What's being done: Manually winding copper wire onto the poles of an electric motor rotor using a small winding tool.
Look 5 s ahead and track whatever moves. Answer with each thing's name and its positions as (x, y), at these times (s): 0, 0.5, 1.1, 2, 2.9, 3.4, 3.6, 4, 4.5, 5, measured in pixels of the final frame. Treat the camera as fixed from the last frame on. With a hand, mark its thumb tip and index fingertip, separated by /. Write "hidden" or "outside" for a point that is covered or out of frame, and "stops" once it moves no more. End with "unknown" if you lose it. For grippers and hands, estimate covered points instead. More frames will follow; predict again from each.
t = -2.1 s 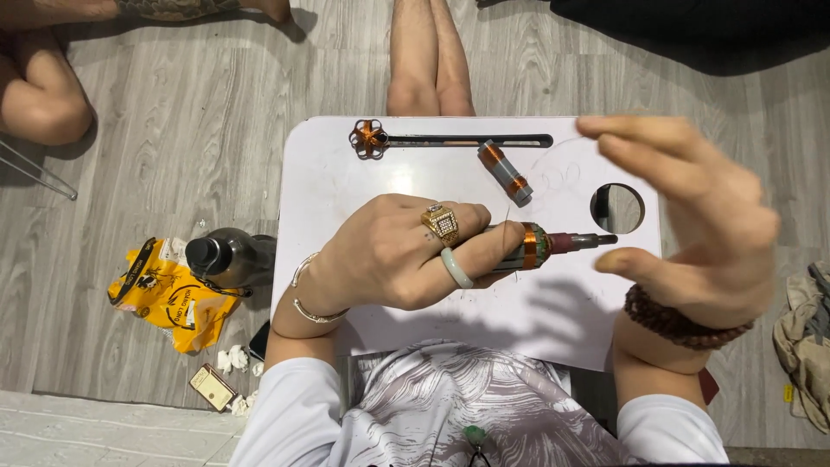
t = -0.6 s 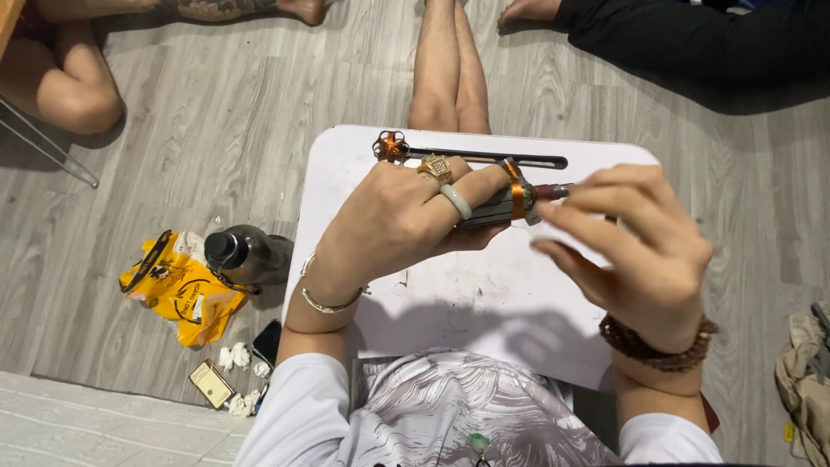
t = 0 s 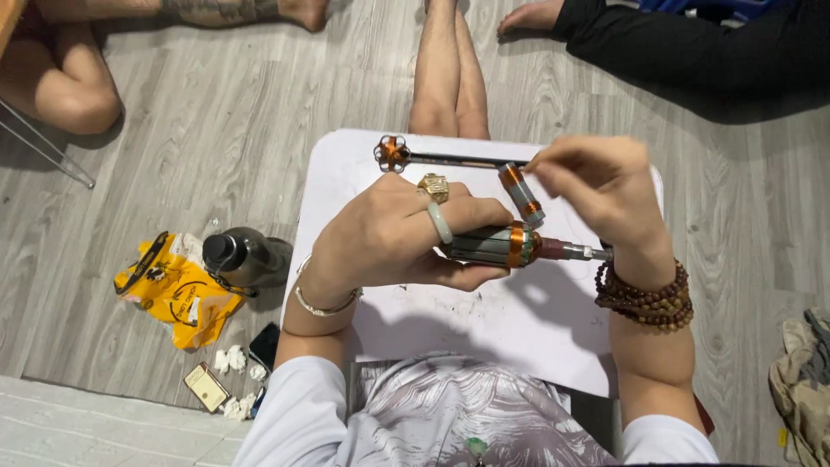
motor rotor with copper band and steel shaft: (506, 245) (518, 260) (524, 254) (526, 264) (533, 273) (534, 280) (537, 283) (527, 271) (522, 241) (508, 203)
thin copper wire strand: (524, 175) (620, 200) (561, 246) (554, 265) (553, 257) (549, 254) (543, 253) (519, 232) (507, 199) hidden
left hand: (499, 265)/(506, 218) (511, 270)/(518, 232) (512, 266)/(523, 226) (516, 278)/(537, 240) (525, 288)/(538, 242) (521, 293)/(538, 246) (517, 281)/(531, 256) (521, 278)/(532, 246) (522, 251)/(527, 215) (519, 214)/(526, 169)
right hand: (540, 177)/(533, 169) (607, 177)/(598, 154) (560, 283)/(557, 228) (559, 272)/(568, 256) (549, 263)/(567, 251) (553, 256)/(563, 245) (549, 256)/(558, 248) (527, 229)/(529, 222) (506, 207)/(510, 202) (492, 189)/(498, 170)

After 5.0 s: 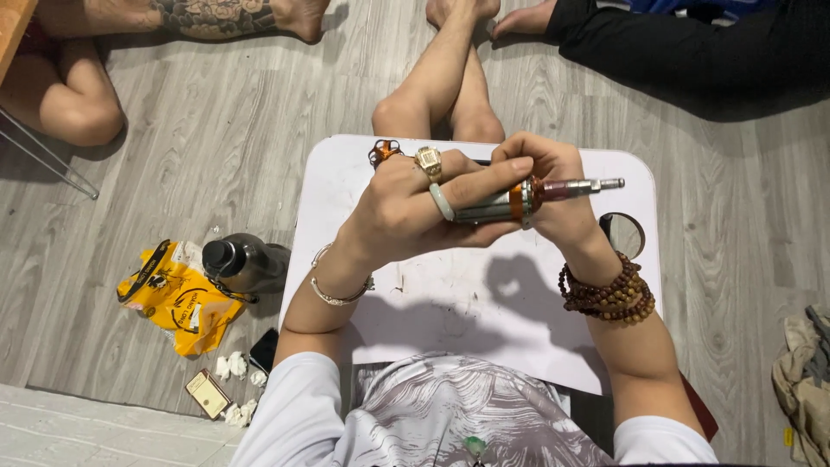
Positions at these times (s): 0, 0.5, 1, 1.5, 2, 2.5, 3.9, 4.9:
motor rotor with copper band and steel shaft: (506, 202) (479, 177) (483, 165) (520, 193) (529, 197) (531, 207) (554, 222) (530, 221)
thin copper wire strand: hidden hidden hidden hidden hidden hidden (546, 188) (529, 175)
left hand: (517, 213)/(522, 168) (492, 201)/(485, 143) (492, 171)/(491, 129) (518, 214)/(528, 151) (528, 203)/(542, 155) (528, 217)/(550, 171) (530, 218)/(556, 216) (521, 232)/(533, 203)
right hand: (490, 190)/(496, 172) (472, 169)/(479, 158) (544, 151)/(540, 90) (523, 209)/(540, 163) (554, 219)/(566, 165) (556, 220)/(590, 147) (573, 241)/(643, 213) (657, 183)/(537, 167)

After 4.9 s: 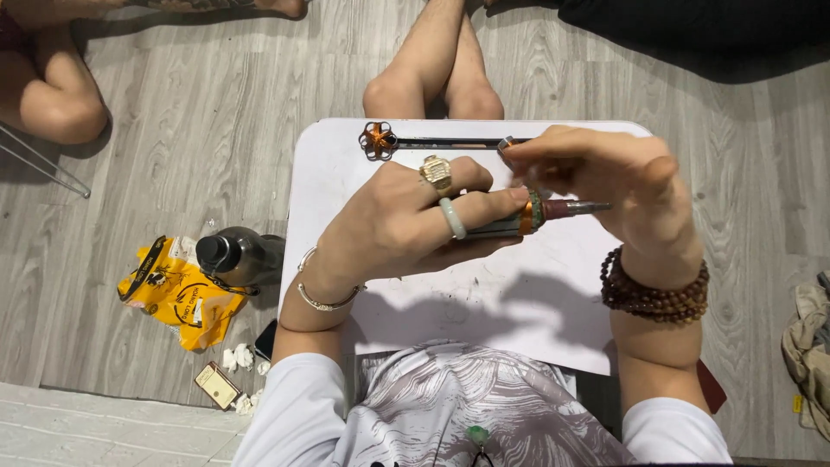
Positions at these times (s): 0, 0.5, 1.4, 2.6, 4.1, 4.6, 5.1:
motor rotor with copper band and steel shaft: (515, 218) (480, 178) (481, 182) (442, 178) (498, 251) (506, 263) (515, 269)
thin copper wire strand: (511, 169) (542, 202) (586, 186) (605, 194) (531, 191) (546, 194) (556, 195)
left hand: (507, 229)/(516, 199) (490, 206)/(477, 155) (488, 195)/(479, 158) (460, 207)/(436, 154) (498, 272)/(500, 236) (501, 283)/(506, 247) (506, 285)/(516, 250)
right hand: (648, 173)/(521, 157) (559, 209)/(555, 199) (572, 214)/(611, 116) (625, 195)/(621, 193) (547, 156)/(553, 152) (570, 138)/(576, 137) (578, 132)/(587, 133)

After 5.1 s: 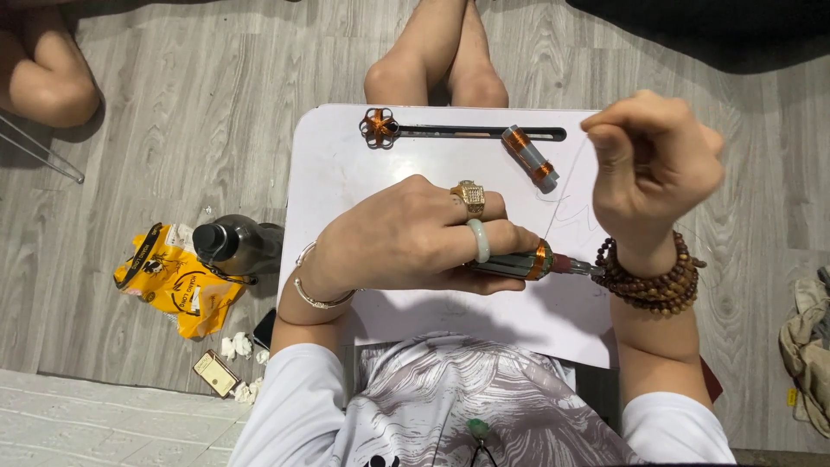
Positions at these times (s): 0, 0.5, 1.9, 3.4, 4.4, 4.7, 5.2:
motor rotor with copper band and steel shaft: (524, 261) (503, 242) (504, 221) (510, 186) (528, 235) stops
thin copper wire strand: (565, 185) (503, 183) hidden (533, 176) (540, 195) (540, 194) (520, 194)
left hand: (514, 277)/(526, 241) (501, 259)/(508, 217) (509, 240)/(514, 183) (505, 202)/(531, 147) (508, 242)/(527, 204) stops
right hand: (592, 120)/(600, 121) (499, 151)/(505, 150) (507, 226)/(503, 196) (532, 161)/(543, 164) (539, 183)/(552, 176) (538, 183)/(552, 175) (525, 185)/(524, 177)

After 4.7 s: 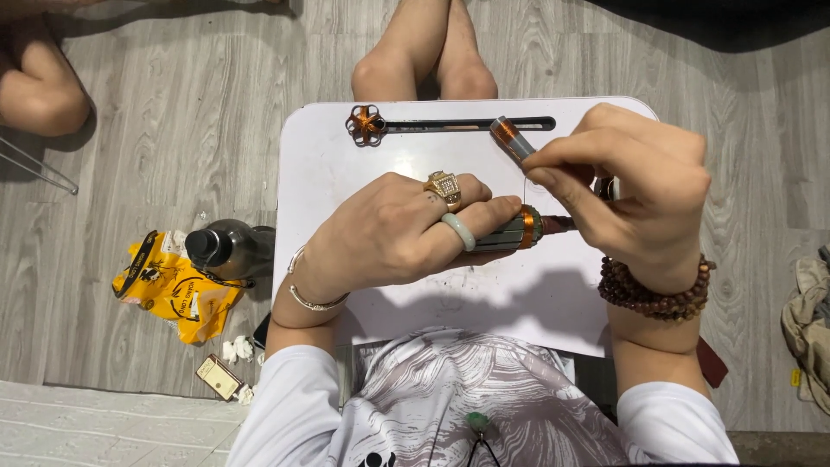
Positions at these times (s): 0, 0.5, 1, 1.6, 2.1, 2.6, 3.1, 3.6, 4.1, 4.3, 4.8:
motor rotor with copper band and steel shaft: (514, 230) (514, 232) (477, 187) (420, 153) (380, 122) (385, 132) (369, 167) (362, 169) (445, 141) (460, 152) (463, 145)
thin copper wire strand: (524, 185) (505, 186) hidden hidden (466, 104) (461, 125) hidden hidden hidden hidden hidden
left hand: (494, 236)/(510, 197) (489, 231)/(508, 203) (479, 193)/(476, 153) (449, 171)/(411, 120) (422, 142)/(363, 83) (430, 144)/(368, 93) (410, 171)/(348, 138) (406, 170)/(345, 135) (454, 143)/(437, 112) (461, 157)/(451, 118) (475, 175)/(457, 114)
right hand: (522, 173)/(535, 165) (510, 176)/(508, 168) (474, 140)/(476, 143) (465, 136)/(470, 122) (477, 135)/(481, 122) (465, 129)/(466, 115) (475, 98)/(476, 97) (479, 90)/(481, 88) (570, 113)/(564, 63) (610, 117)/(618, 104) (472, 144)/(480, 82)

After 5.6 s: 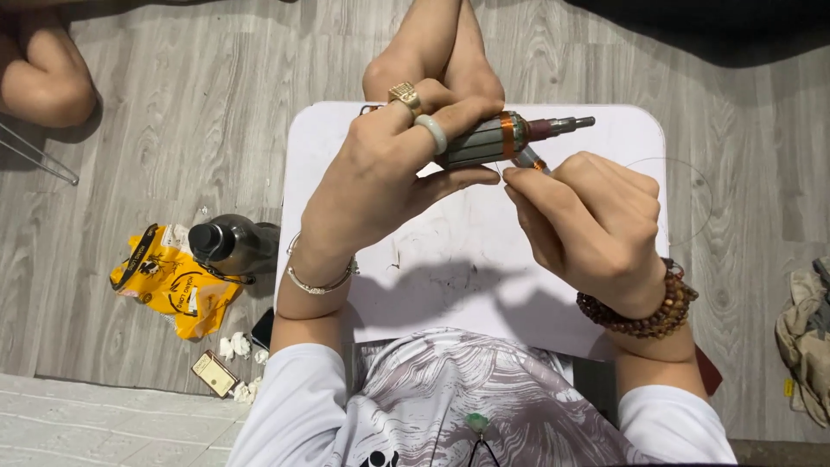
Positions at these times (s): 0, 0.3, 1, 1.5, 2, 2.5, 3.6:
motor rotor with copper band and steel shaft: (495, 137) (504, 162) (508, 189) (517, 216) (524, 235) (514, 218) (511, 151)
thin copper wire strand: (502, 173) (526, 166) (529, 173) (528, 189) (530, 196) (512, 179) (526, 176)
left hand: (490, 177)/(492, 106) (493, 188)/(513, 132) (501, 212)/(514, 162) (509, 231)/(522, 187) (521, 250)/(522, 208) (513, 230)/(522, 191) (497, 174)/(507, 113)
right hand: (514, 172)/(515, 170) (529, 158)/(533, 159) (521, 174)/(539, 167) (531, 194)/(540, 183) (533, 188)/(539, 187) (520, 195)/(519, 188) (532, 173)/(537, 171)

